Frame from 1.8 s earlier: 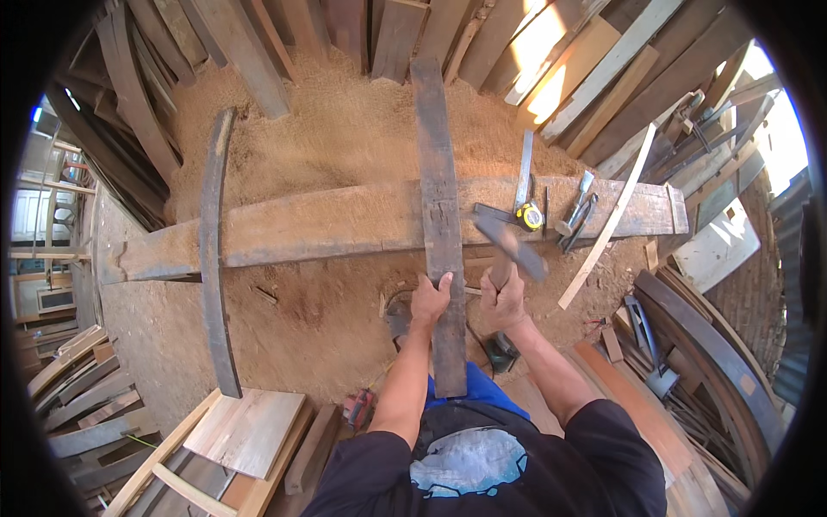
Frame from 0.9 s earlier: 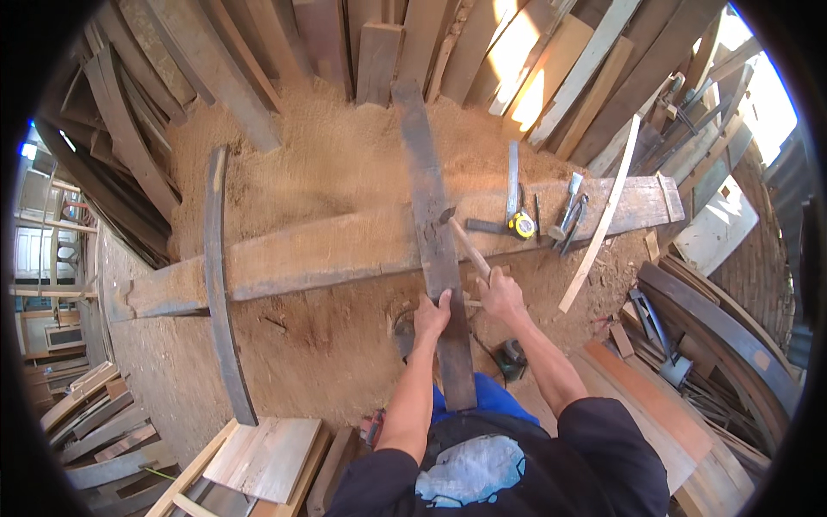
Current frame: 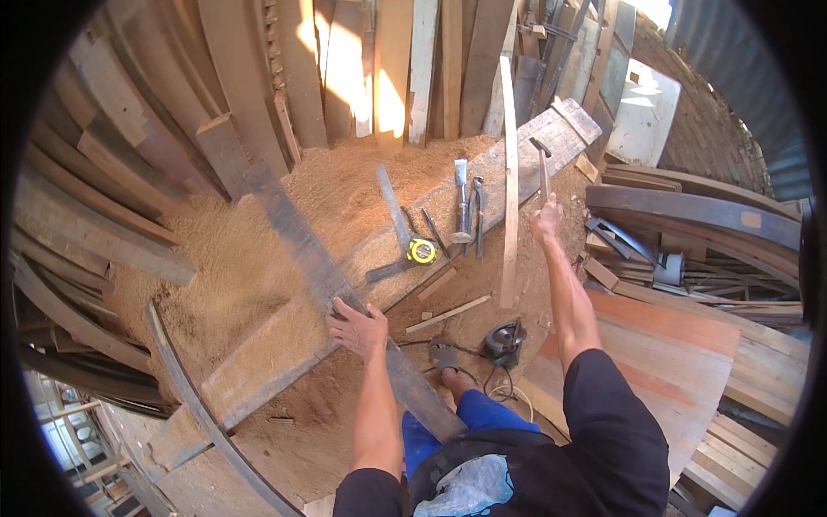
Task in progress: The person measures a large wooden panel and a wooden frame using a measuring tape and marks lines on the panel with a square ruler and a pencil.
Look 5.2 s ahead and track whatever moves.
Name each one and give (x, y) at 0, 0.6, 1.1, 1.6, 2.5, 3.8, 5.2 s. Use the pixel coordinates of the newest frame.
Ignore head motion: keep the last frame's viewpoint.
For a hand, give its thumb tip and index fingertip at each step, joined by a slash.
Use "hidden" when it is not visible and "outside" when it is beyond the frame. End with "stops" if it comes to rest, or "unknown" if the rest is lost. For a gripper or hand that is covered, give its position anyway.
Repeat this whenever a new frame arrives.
wooden-handled hammer: (544, 178) (526, 190) stops
wide dark weathered plank: (339, 295) (336, 290) (358, 325) (376, 347) (400, 380) (402, 364) (402, 364)
large red-striped wooden panel: (640, 381) (640, 381) (640, 381) (640, 381) (672, 435) (663, 243) (586, 328)
left hand: (370, 308)/(333, 300) (368, 313)/(333, 302) (359, 300)/(323, 284) (376, 369)/(370, 338) (438, 398)/(429, 374) (665, 364)/(682, 330) (667, 340)/(675, 318)
right hand: (540, 206)/(551, 192) (521, 251)/(533, 238) (486, 380)/(488, 379) (523, 441)/(520, 441) (648, 476)/(649, 476) (712, 339)/(724, 332) (596, 473)/(633, 457)

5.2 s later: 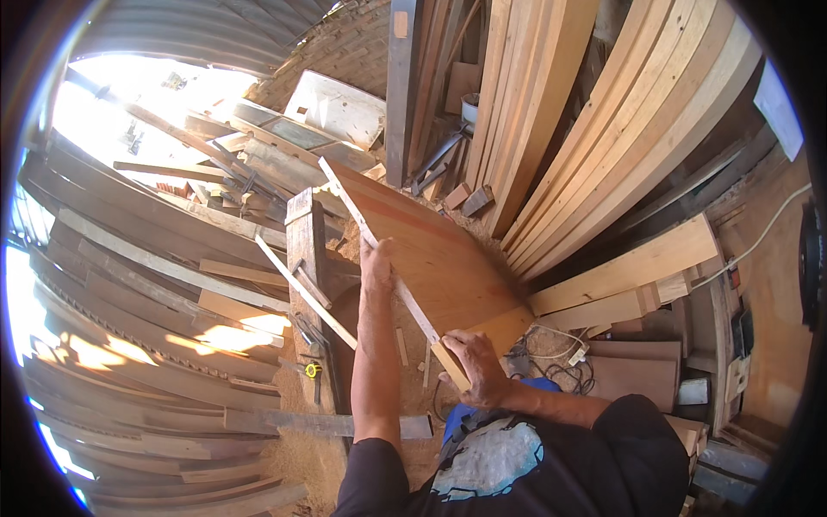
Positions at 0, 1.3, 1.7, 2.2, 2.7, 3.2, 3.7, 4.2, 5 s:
large red-striped wooden panel: (433, 271) (421, 328) (415, 351) (426, 362) (426, 373) (467, 384) (382, 427) (317, 463) (310, 511)
left hand: (393, 238)/(383, 220) (395, 386)/(380, 359) (375, 426)/(364, 404) (336, 307)/(341, 282) (363, 307)/(386, 304) (325, 358)/(369, 360) (232, 489)/(265, 494) outside outside
right hand: (447, 377)/(449, 336) (338, 232)/(350, 220) (332, 287)/(341, 272) (377, 295)/(377, 280) (520, 384)/(525, 384) (512, 390)/(519, 386) (492, 381)/(492, 368) (440, 409)/(426, 413) (401, 442)/(396, 446)

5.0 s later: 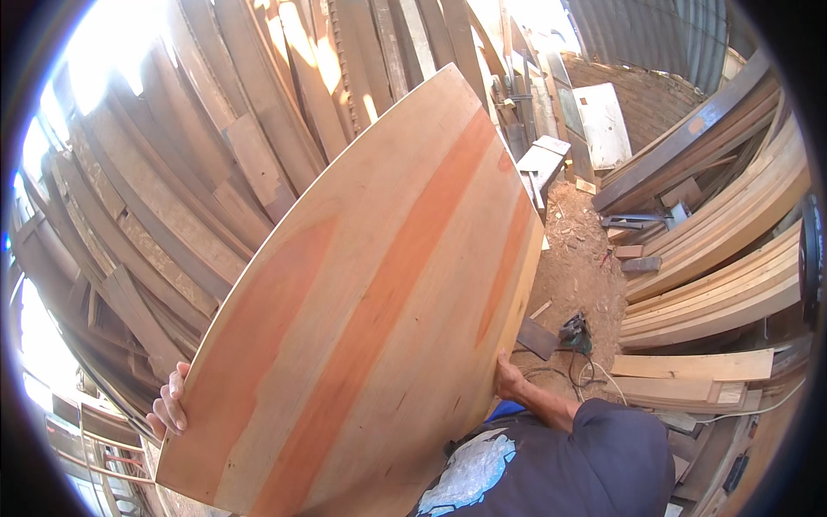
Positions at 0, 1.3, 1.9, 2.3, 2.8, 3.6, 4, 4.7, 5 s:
wide dark weathered plank: (536, 339) (536, 339) (536, 339) (536, 339) (536, 339) (536, 339) (536, 339) (446, 270) (387, 220)
large red-striped wooden panel: (375, 323) (364, 352) (391, 369) (398, 361) (390, 354) (406, 356) (344, 290) (330, 271) (353, 326)
left hand: (153, 410)/(184, 438) (234, 453)/(242, 436) (291, 440)/(295, 442) (324, 445)/(314, 447) (452, 430)/(417, 409) (382, 494)/(377, 453) (229, 408)/(218, 382) (259, 263)/(245, 287) (266, 338)/(265, 354)
right hand: (500, 350)/(480, 352) (483, 374)/(479, 380) (485, 381)/(485, 382) (470, 391)/(469, 394) (492, 338)/(490, 344) (500, 350)/(485, 358) (389, 289)/(379, 288) (481, 286)/(482, 289) (511, 282)/(514, 286)

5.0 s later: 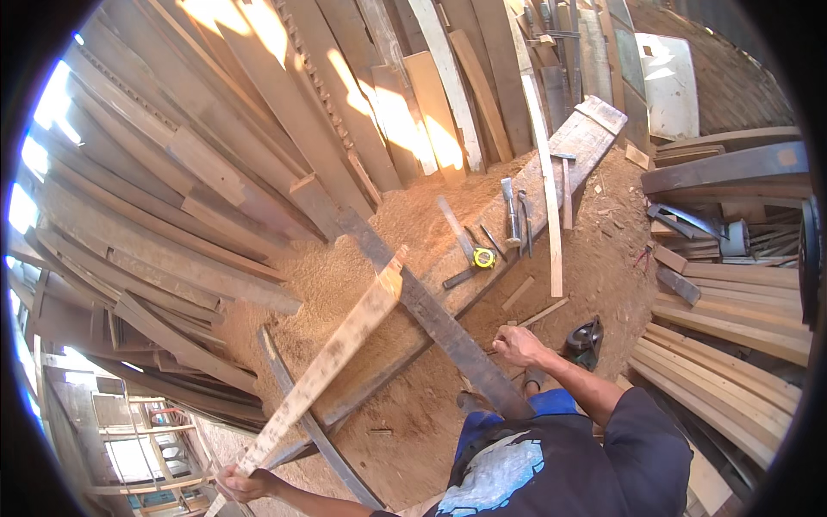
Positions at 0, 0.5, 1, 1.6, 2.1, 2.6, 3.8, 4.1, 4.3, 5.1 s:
large red-striped wooden panel: (323, 368) (347, 393) (379, 393) (412, 383) (412, 373) (396, 357) (386, 357) stops
yellow tape measure: (483, 257) (483, 257) (483, 257) (483, 257) (483, 257) (483, 257) (482, 261) (490, 254) (526, 197) (531, 238)
left hand: (225, 478)/(232, 469) (253, 501)/(257, 486) outside/(296, 512) (415, 496)/(415, 477) (428, 477)/(436, 458) (395, 455)/(406, 434) (425, 326)/(397, 320) stops
right hand: (494, 346)/(500, 344) (489, 338)/(494, 337) (461, 297)/(429, 322) (509, 338)/(511, 336) (512, 335)/(531, 331) (496, 328)/(513, 327) (486, 275)/(481, 246) (491, 264)/(495, 238) (521, 207)/(535, 187) (534, 248)/(540, 227)

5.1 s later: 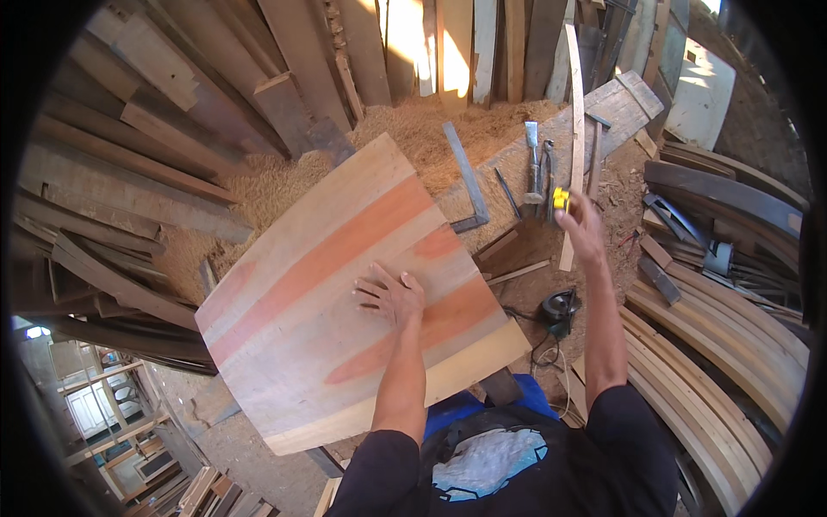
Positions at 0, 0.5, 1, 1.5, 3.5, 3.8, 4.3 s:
yellow tape measure: (561, 200) (459, 356) (369, 395) (346, 430) outside outside outside
left hand: (404, 274)/(370, 265) (403, 353)/(386, 330) (385, 409)/(362, 393) (353, 428)/(364, 426) outside outside outside
right hand: (560, 212)/(567, 188) (459, 338)/(454, 341) (351, 391)/(361, 388) (349, 437)/(336, 421) outside outside outside

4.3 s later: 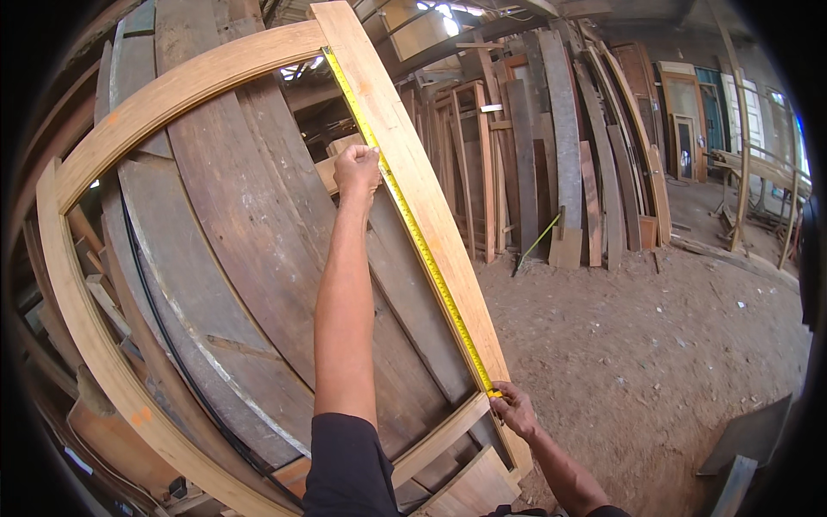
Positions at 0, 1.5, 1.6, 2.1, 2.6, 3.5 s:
yellow tape measure: (496, 394) (494, 406) (494, 412) (486, 414) stops
left hand: (376, 151)/(375, 155) (332, 127)/(329, 130) (330, 129)/(326, 132) (310, 121)/(309, 125) (302, 119)/(301, 122) (309, 117)/(309, 120)
right hand: (489, 400)/(490, 389) (485, 410)/(492, 396) (484, 418)/(492, 403) (476, 420)/(488, 406) stops

